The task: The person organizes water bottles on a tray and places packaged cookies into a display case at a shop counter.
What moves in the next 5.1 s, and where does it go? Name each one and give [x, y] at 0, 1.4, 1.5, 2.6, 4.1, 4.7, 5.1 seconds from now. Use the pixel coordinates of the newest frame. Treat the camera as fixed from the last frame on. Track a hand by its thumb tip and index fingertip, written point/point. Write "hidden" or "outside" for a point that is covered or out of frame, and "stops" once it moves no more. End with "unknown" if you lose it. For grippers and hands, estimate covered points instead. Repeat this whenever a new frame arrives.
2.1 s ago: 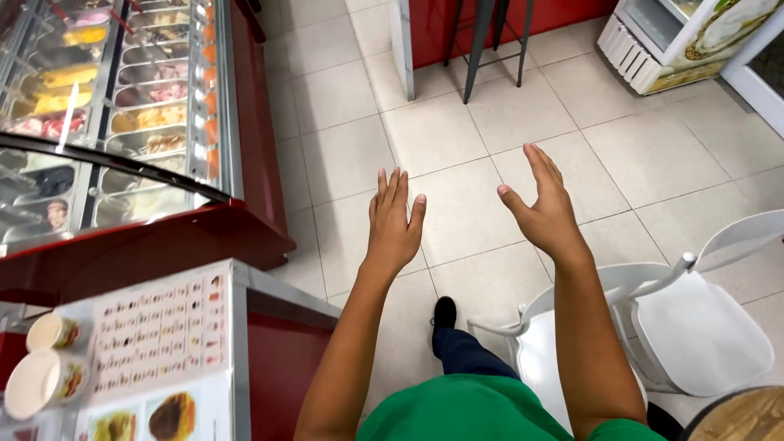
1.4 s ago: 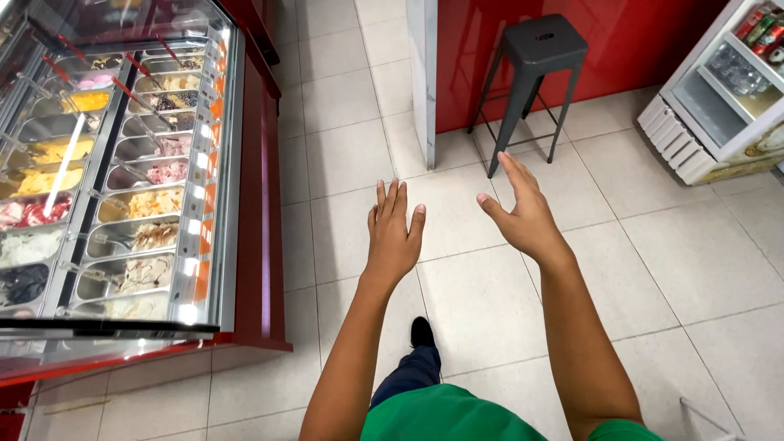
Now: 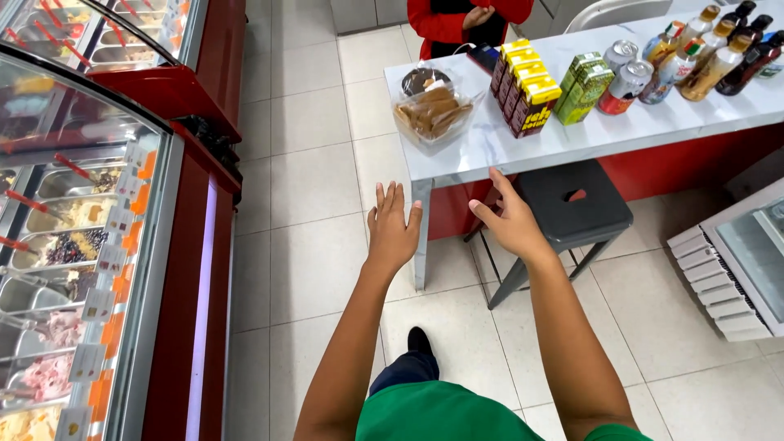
small clear plastic cookie tub: [434, 118] [418, 128] [407, 138] outside hidden hidden hidden
wrapped dark chocolate cookie with topping: [425, 83] [404, 97] [392, 107] outside hidden hidden hidden
left hand: [419, 205]/[398, 186] [406, 159]/[383, 148] [395, 168]/[380, 163] outside unknown
right hand: [472, 204]/[491, 168] [449, 120]/[435, 120] [437, 126]/[423, 126] outside unknown

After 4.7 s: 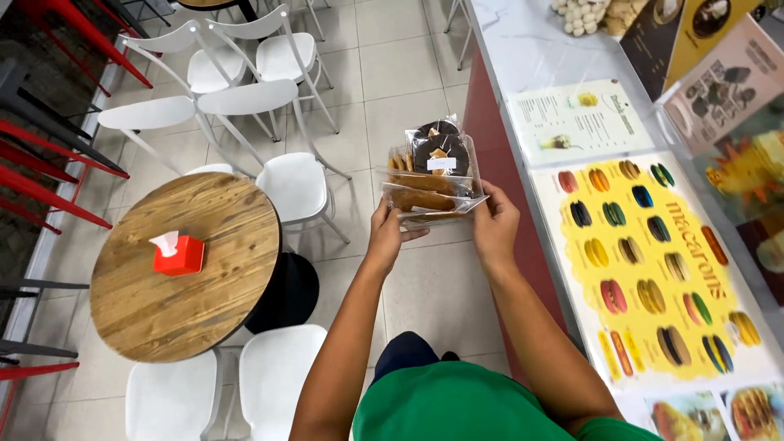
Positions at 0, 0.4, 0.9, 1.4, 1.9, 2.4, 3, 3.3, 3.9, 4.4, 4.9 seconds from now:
small clear plastic cookie tub: [431, 187] [414, 71] outside outside outside outside outside outside stops
wrapped dark chocolate cookie with topping: [440, 151] [419, 44] outside outside outside outside outside outside outside outside outside
left hand: [398, 206]/[405, 187] [387, 100]/[391, 84] outside outside outside outside outside outside outside outside outside
right hand: [475, 192]/[473, 179] [447, 79]/[445, 70] outside outside outside outside outside outside outside outside outside

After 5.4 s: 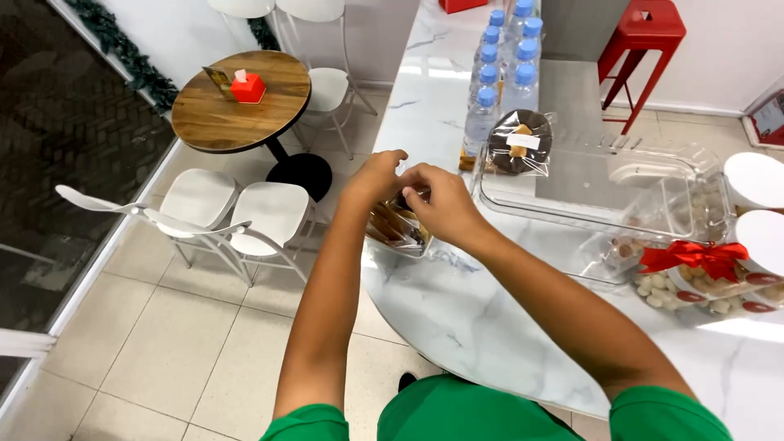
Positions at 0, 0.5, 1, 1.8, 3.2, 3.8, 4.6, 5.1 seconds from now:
second wrapped dark chocolate cookie with topping: hidden [417, 191] [417, 191] [468, 140] [521, 162] [520, 173] stops
wrapped plain dark chocolate cookie: hidden hidden hidden hidden hidden hidden [409, 237] [423, 206]
left hand: [409, 181]/[403, 155] [413, 187]/[412, 162] [418, 186]/[417, 154] [459, 147]/[458, 93] [509, 177]/[509, 134] [436, 173]/[430, 153] [395, 210]/[396, 210] [412, 221]/[410, 178]
right hand: [406, 190]/[402, 183] [419, 204]/[425, 187] [422, 206]/[430, 183] [472, 164]/[523, 120] [532, 164]/[551, 133] [455, 201]/[451, 186] [423, 235]/[423, 231] [440, 207]/[441, 204]

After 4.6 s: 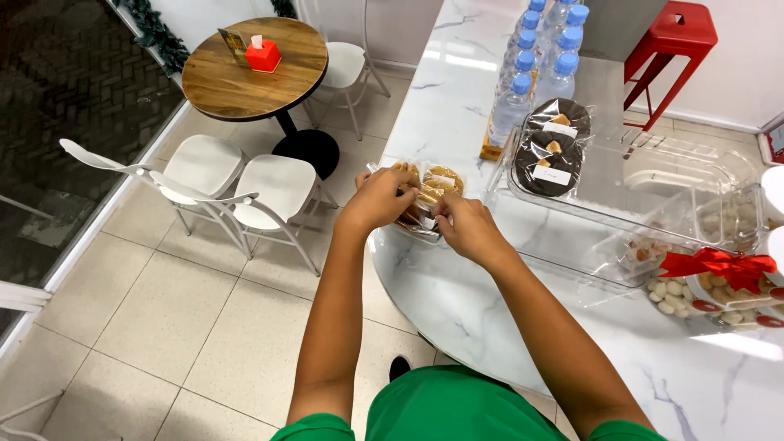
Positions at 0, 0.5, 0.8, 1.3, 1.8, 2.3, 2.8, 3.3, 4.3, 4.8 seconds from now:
wrapped plain dark chocolate cookie: [425, 220] [445, 189] [468, 183] [567, 157] [547, 174] stops
wrapped golden cookie: hidden hidden hidden hidden hidden hidden [431, 198] [429, 200] [446, 188] [568, 138]
left hand: [415, 191]/[414, 191] [432, 204]/[433, 159] [467, 210]/[476, 152] [569, 176]/[573, 123] [534, 182]/[533, 147] [449, 190]/[440, 181] [412, 202]/[425, 192] [414, 198]/[425, 191] [437, 197]/[441, 162] [552, 152]/[547, 113]
right hand: [440, 219]/[440, 216] [463, 191]/[465, 189] [498, 175]/[507, 179] [583, 161]/[596, 128] [555, 178]/[561, 155] [519, 173]/[531, 149] [441, 215]/[443, 204] [440, 215]/[445, 212] [478, 194]/[479, 194] [576, 154]/[594, 121]

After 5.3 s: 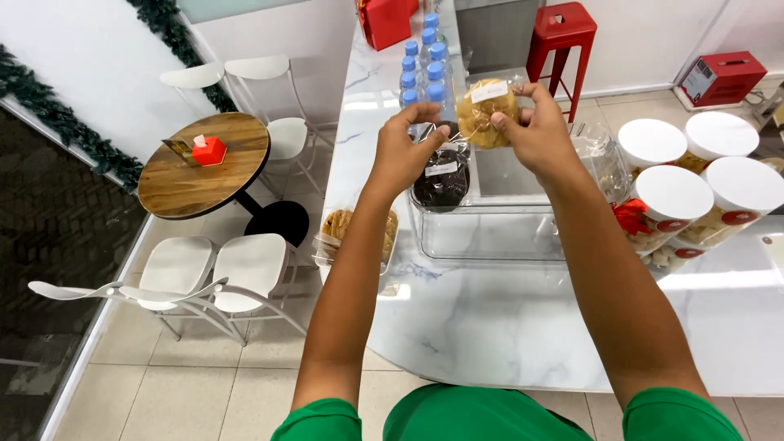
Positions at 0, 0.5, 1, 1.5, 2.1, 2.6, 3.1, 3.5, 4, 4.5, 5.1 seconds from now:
wrapped golden cookie: [488, 114] [494, 133] [497, 139] [490, 145] stops
wrapped chocolate chip cookie: hidden hidden hidden hidden hidden [343, 222] [345, 220] [340, 219] [338, 216] [351, 206] [562, 132]
left hand: [447, 131]/[436, 108] [444, 142]/[433, 122] [440, 139]/[432, 124] [400, 168]/[397, 149] [350, 232]/[352, 223] [334, 224]/[338, 214] [336, 224]/[337, 212] [329, 216]/[330, 208] [326, 209]/[328, 203] [322, 185]/[329, 177] [491, 179]/[500, 133]
right hand: [495, 116]/[506, 95] [501, 139]/[524, 101] [506, 141]/[532, 106] [399, 164]/[405, 131] [384, 240]/[385, 231] [385, 236]/[384, 235] [382, 252]/[386, 248] [378, 247]/[381, 240] [363, 236]/[368, 210] [346, 214]/[359, 169] [559, 126]/[595, 85]

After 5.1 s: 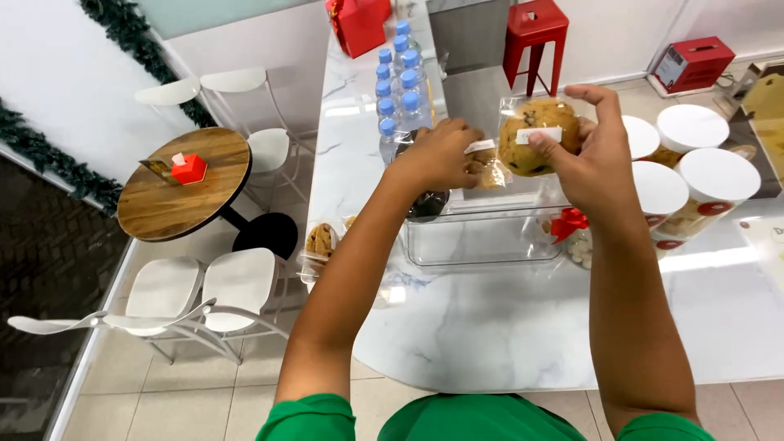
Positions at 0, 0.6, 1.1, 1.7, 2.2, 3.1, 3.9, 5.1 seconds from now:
wrapped chocolate chip cookie: [539, 136] [511, 169] [505, 165] [477, 170] [475, 166] stops
wrapped light brown cookie: hidden hidden hidden hidden hidden [344, 247] [334, 229] [475, 184]
left hand: [473, 186]/[479, 138] [475, 201]/[480, 142] [470, 182]/[485, 115] [452, 145]/[468, 122] [409, 128]/[413, 111] [338, 247]/[338, 241] [312, 210]/[316, 209] [455, 163]/[447, 165]
right hand: [535, 131]/[568, 89] [509, 164]/[526, 128] [505, 180]/[524, 133] [478, 191]/[484, 139] [464, 179]/[487, 131] [367, 253]/[366, 240] [341, 244]/[343, 226] [483, 175]/[489, 155]

